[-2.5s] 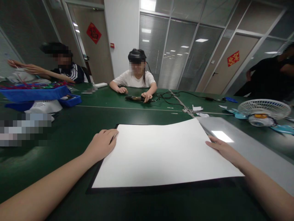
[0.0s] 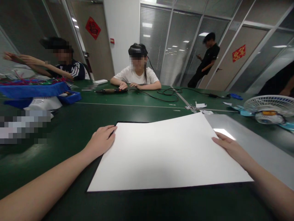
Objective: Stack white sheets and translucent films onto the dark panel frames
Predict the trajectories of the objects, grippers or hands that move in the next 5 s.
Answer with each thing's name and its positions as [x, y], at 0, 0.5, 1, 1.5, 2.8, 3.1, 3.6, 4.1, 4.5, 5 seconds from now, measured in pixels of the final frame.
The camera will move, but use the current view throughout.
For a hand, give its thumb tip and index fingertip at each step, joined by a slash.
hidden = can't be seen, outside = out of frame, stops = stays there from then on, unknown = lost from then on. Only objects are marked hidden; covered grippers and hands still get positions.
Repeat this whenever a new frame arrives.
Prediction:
clear acrylic plate: [264, 152] [264, 152] [264, 152] [264, 152] [264, 152] [264, 152] [272, 165] [266, 162] [265, 164] [258, 164]
left hand: [115, 134]/[116, 128] [115, 133]/[117, 127] [116, 133]/[117, 126] [151, 196]/[150, 195] [150, 192]/[167, 191] [148, 194]/[166, 189] [145, 192]/[168, 191] [146, 193]/[168, 190] stops
right hand: [210, 141]/[208, 132] [208, 143]/[207, 138] [208, 143]/[205, 139] [214, 137]/[210, 135] [209, 129]/[216, 125] [209, 129]/[216, 127] [208, 130]/[215, 134] [209, 130]/[211, 132] [209, 132]/[211, 133] [208, 122]/[208, 121]

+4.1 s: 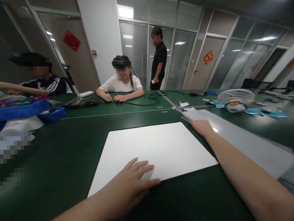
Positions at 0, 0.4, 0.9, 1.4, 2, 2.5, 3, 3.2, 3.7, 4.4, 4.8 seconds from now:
clear acrylic plate: [231, 141] [229, 142] [224, 144] [219, 144] [217, 144] [216, 145] [210, 148] [205, 149] [202, 146] stops
left hand: [143, 190]/[161, 182] [143, 191]/[160, 182] [142, 190]/[161, 182] [141, 189]/[161, 182] [142, 189]/[161, 182] [141, 188]/[161, 182] [141, 185]/[161, 182] stops
right hand: [192, 124]/[194, 126] [193, 126]/[194, 127] [190, 118]/[190, 117] [192, 118]/[195, 120] [187, 121]/[190, 122] [185, 124]/[185, 120] [178, 126]/[177, 121] [173, 125]/[175, 120] [169, 122]/[172, 119] stops

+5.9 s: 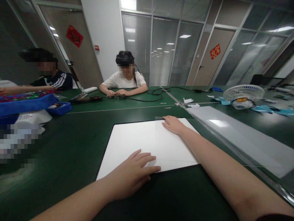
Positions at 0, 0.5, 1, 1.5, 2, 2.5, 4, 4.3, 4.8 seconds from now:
clear acrylic plate: [198, 141] [199, 139] [199, 137] [196, 135] [191, 135] [190, 134] [186, 132] stops
left hand: [145, 178]/[161, 171] [148, 181]/[162, 171] [148, 182]/[161, 171] [145, 179]/[161, 167] [144, 179]/[161, 168] [146, 178]/[159, 173] [144, 169]/[156, 165] [143, 162]/[144, 147] [141, 157]/[144, 148]
right hand: [163, 123]/[163, 118] [163, 123]/[164, 115] [179, 134]/[176, 127] [172, 134]/[171, 127] [165, 139]/[161, 134] [161, 181]/[148, 152] [161, 172]/[150, 148] [161, 172]/[149, 147] [161, 158]/[153, 144]

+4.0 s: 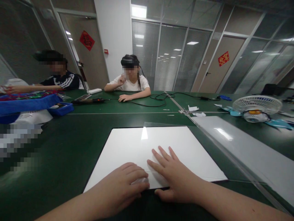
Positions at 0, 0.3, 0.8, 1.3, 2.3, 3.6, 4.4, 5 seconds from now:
clear acrylic plate: [191, 149] [190, 150] [188, 149] [188, 149] [182, 147] [174, 145] [168, 146] [168, 143]
left hand: [138, 192]/[152, 188] [137, 181]/[141, 161] [136, 174]/[141, 162] [134, 175]/[141, 164] [134, 173]/[139, 159] [122, 155]/[126, 148] [111, 147]/[110, 142] [116, 149]/[117, 143]
right hand: [157, 197]/[147, 163] [157, 197]/[147, 162] [159, 178]/[152, 158] [158, 176]/[155, 156] [161, 164]/[162, 149] [159, 170]/[158, 148] [159, 171]/[159, 150] [161, 163]/[160, 149]

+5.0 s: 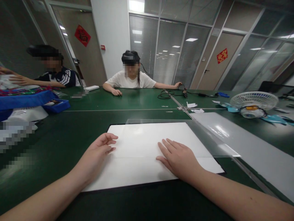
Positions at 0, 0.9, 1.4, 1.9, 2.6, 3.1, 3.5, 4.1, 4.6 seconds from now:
clear acrylic plate: [166, 138] [159, 120] [161, 89] [167, 155] [166, 147] [160, 147] [157, 146] [159, 144] [155, 147]
left hand: [114, 145]/[115, 139] [111, 135]/[111, 137] [105, 131]/[106, 134] [113, 138]/[113, 140] [105, 136]/[106, 130] [114, 142]/[113, 137] [112, 142]/[112, 137] [110, 142]/[113, 133] [109, 142]/[112, 133]
right hand: [159, 158]/[159, 145] [160, 194]/[152, 191] [159, 182]/[148, 176] [165, 142]/[157, 143] [178, 129]/[166, 129] [172, 134]/[166, 132] [179, 128]/[165, 130] [180, 131]/[173, 124] [201, 118]/[191, 119]

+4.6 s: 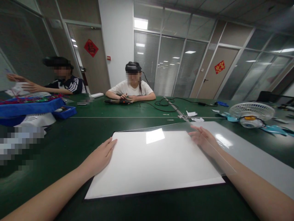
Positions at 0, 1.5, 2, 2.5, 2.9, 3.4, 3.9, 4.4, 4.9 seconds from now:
clear acrylic plate: [157, 155] [152, 160] stops
translucent frosted film: [246, 152] [246, 152] [246, 152] [246, 152] [246, 152] [246, 156] [245, 159] [235, 158] [206, 156]
left hand: [113, 148]/[116, 140] [119, 151]/[119, 137] [119, 151]/[120, 138] [115, 147]/[113, 138] stops
right hand: [200, 128]/[191, 128] [189, 138]/[188, 136] [190, 137]/[188, 135] [203, 136]/[202, 132] [205, 136]/[212, 138] [205, 136]/[210, 139] [199, 135]/[205, 141] [201, 139]/[201, 141] [181, 148]/[178, 147]

